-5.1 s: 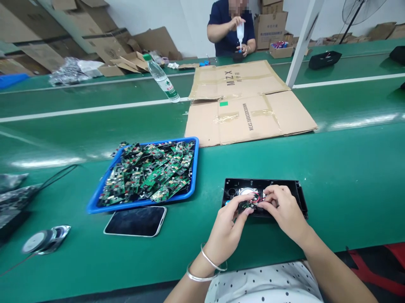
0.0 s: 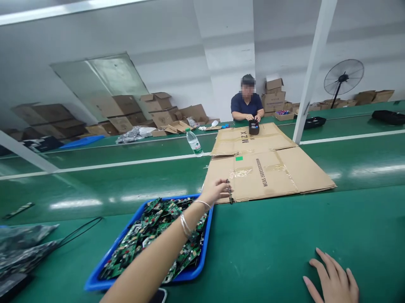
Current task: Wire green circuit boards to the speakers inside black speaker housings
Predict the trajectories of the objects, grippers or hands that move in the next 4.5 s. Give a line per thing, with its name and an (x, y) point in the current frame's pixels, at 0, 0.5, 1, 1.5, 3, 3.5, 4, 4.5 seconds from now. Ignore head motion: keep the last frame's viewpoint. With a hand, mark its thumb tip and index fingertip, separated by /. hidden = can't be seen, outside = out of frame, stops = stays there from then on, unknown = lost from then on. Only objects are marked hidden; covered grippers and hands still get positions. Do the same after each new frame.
black speaker housing: (254, 127) (254, 127) (267, 155) (293, 208) (299, 299) stops
green circuit board: (229, 191) (253, 186) hidden hidden outside outside outside outside
left hand: (231, 184)/(229, 184) (259, 181)/(259, 182) unknown
right hand: (304, 276)/(307, 265) (302, 276)/(302, 262) (297, 271)/(300, 260) (325, 268)/(319, 257) outside outside outside outside

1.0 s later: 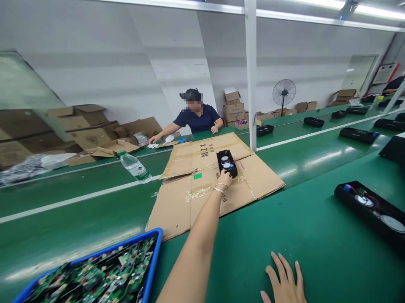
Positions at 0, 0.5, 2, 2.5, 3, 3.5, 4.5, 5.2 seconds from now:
black speaker housing: (211, 176) (231, 233) outside stops
right hand: (262, 289)/(264, 274) (280, 277)/(276, 266) outside outside outside outside outside outside

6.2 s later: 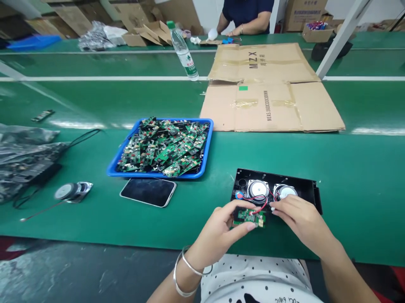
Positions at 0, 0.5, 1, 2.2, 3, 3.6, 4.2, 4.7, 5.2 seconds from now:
green circuit board: (251, 217) (259, 201) (260, 200) (256, 193) (258, 195) (265, 197) (263, 199) (264, 199) (255, 199)
left hand: (256, 223)/(257, 211) (262, 205)/(267, 194) (264, 205)/(268, 195) (259, 200)/(258, 187) (262, 195)/(266, 186) (266, 200)/(274, 190) (266, 202)/(277, 194) (268, 203)/(277, 195) (262, 206)/(256, 198)
right hand: (277, 209)/(270, 209) (271, 202)/(271, 208) (271, 202)/(272, 209) (285, 191)/(287, 177) (274, 203)/(268, 205) (271, 197)/(271, 203) (274, 196)/(277, 203) (273, 196)/(278, 205) (282, 212)/(289, 186)

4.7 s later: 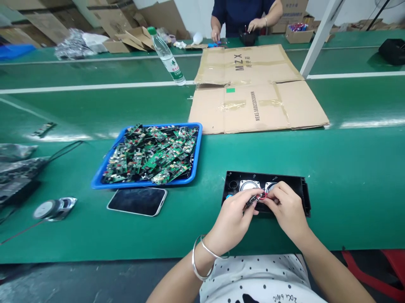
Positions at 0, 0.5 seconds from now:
green circuit board: (254, 199) (244, 199)
left hand: (256, 202)/(266, 193) (251, 205)/(245, 198)
right hand: (262, 194)/(268, 203) (272, 209)/(277, 183)

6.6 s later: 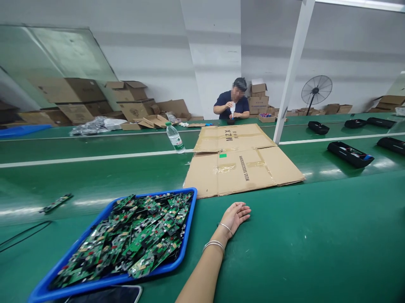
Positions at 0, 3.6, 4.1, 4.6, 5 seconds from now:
black speaker housing: (231, 121) (231, 121) (231, 121) (230, 149) (228, 172)
left hand: (242, 204)/(243, 205) (231, 204)/(233, 204) (239, 203)/(239, 204) (241, 205)/(241, 203) (226, 199)/(221, 192)

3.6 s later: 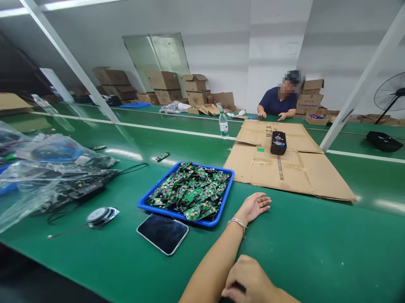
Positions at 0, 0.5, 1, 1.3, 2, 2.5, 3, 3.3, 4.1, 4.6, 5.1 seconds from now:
black speaker housing: (278, 142) (278, 142) (277, 143) (272, 165) (294, 204) (304, 251) stops
green circuit board: hidden hidden hidden hidden hidden hidden hidden (215, 189) (250, 227) (257, 228) (270, 252)
left hand: (263, 193)/(265, 195) (272, 196)/(271, 197) (273, 198)/(273, 196) (259, 187)/(255, 180) (249, 183)/(255, 186) (258, 189)/(259, 192) (213, 197)/(214, 189) (223, 191)/(220, 186) (244, 219)/(241, 217) (250, 231)/(250, 224) (265, 269)/(269, 255)
right hand: (218, 298)/(225, 295) (270, 158)/(271, 155) (272, 154)/(275, 147) (278, 163)/(273, 160) (289, 214)/(290, 216) (288, 269)/(278, 251) (282, 241)/(273, 234) (292, 242)/(285, 245) (293, 240)/(293, 239) (284, 251)/(280, 251) (282, 250)/(278, 256)

